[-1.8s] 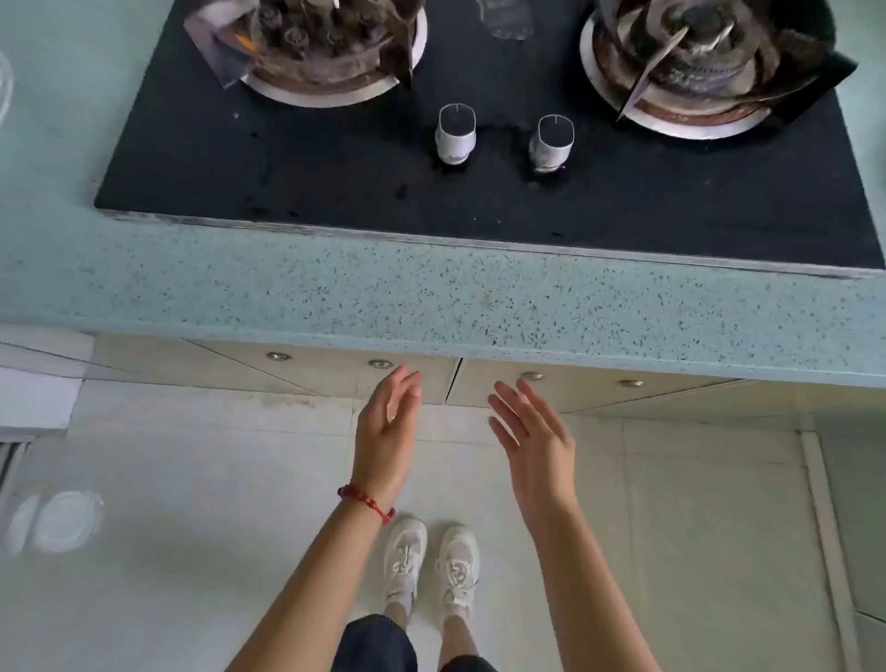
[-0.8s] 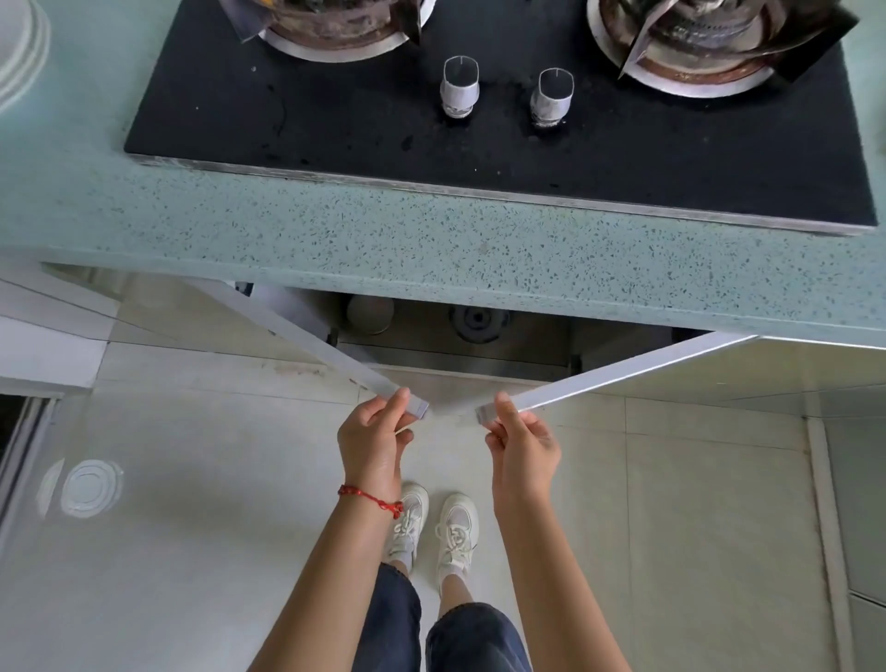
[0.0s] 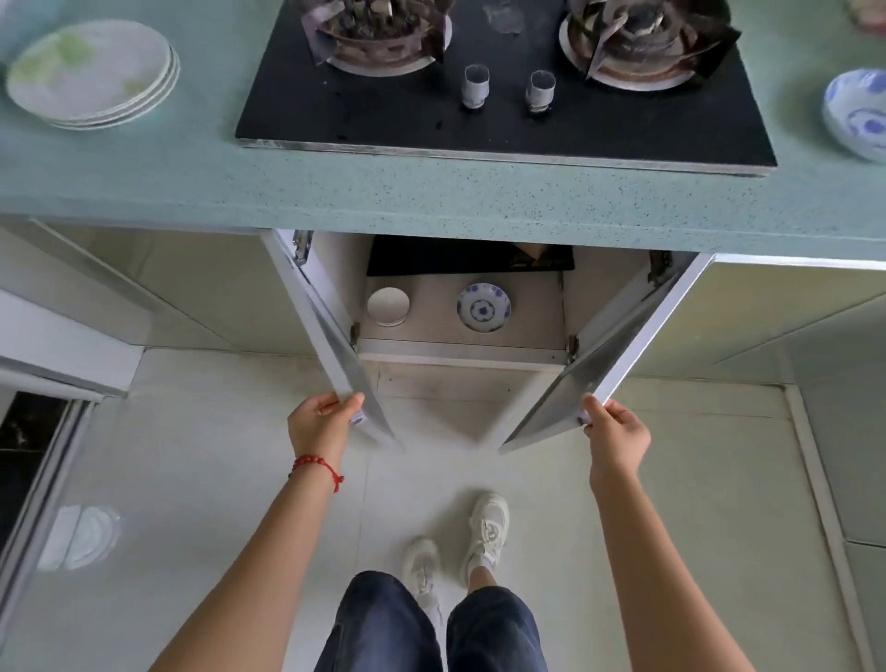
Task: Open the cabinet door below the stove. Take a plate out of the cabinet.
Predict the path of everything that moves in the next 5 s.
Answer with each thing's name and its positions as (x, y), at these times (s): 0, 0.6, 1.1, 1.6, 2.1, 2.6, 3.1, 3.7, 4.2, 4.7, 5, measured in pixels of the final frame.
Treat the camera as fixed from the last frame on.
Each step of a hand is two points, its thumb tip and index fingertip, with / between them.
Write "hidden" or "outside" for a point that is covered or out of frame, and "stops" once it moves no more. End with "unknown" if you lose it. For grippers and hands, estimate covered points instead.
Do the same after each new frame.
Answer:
grey-green cabinet door: (327, 346) (300, 370) (259, 359) stops
grey-green cabinet door: (609, 366) (633, 386) (689, 378) stops
blue and white floral plate: (483, 306) (483, 306) (483, 306) (483, 306) (483, 306) (483, 306) (483, 306) (482, 311) (483, 326) (482, 346) (490, 347)
left hand: (359, 393)/(352, 401) (259, 429)/(264, 437) (342, 488)/(318, 458) (429, 446)/(417, 406) (433, 374)/(428, 345) (448, 362)/(443, 342) (458, 330)/(451, 318) (460, 316)/(462, 311) (462, 331)/(462, 324) (456, 355)/(455, 343) (458, 359)/(457, 342)
right hand: (585, 397)/(591, 412) (675, 454)/(677, 455) (668, 509)/(676, 496) (570, 440)/(588, 417) (542, 374)/(556, 360) (520, 357)/(529, 346) (510, 330)/(517, 321) (502, 319)/(499, 320) (507, 338)/(503, 339) (510, 360)/(505, 358) (521, 365)/(516, 360)

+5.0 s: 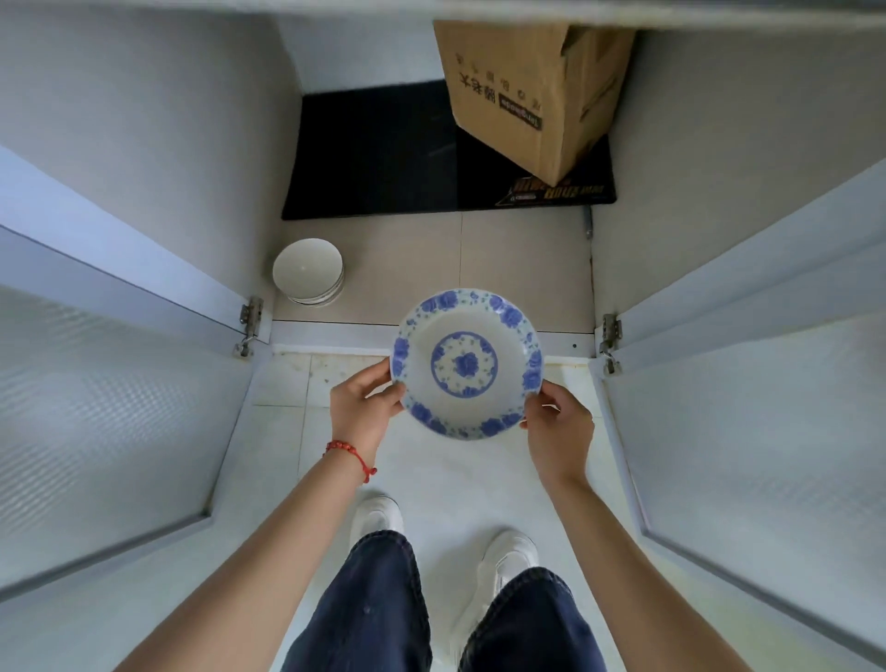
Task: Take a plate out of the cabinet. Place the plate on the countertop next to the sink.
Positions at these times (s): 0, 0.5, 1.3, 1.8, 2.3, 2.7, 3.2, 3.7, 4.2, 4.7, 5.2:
blue and white floral plate: (467, 364) (531, 440) hidden hidden hidden hidden hidden hidden hidden hidden hidden
left hand: (404, 385)/(402, 352) (393, 485)/(396, 423) unknown
right hand: (530, 394)/(520, 388) (660, 513)/(633, 496) unknown

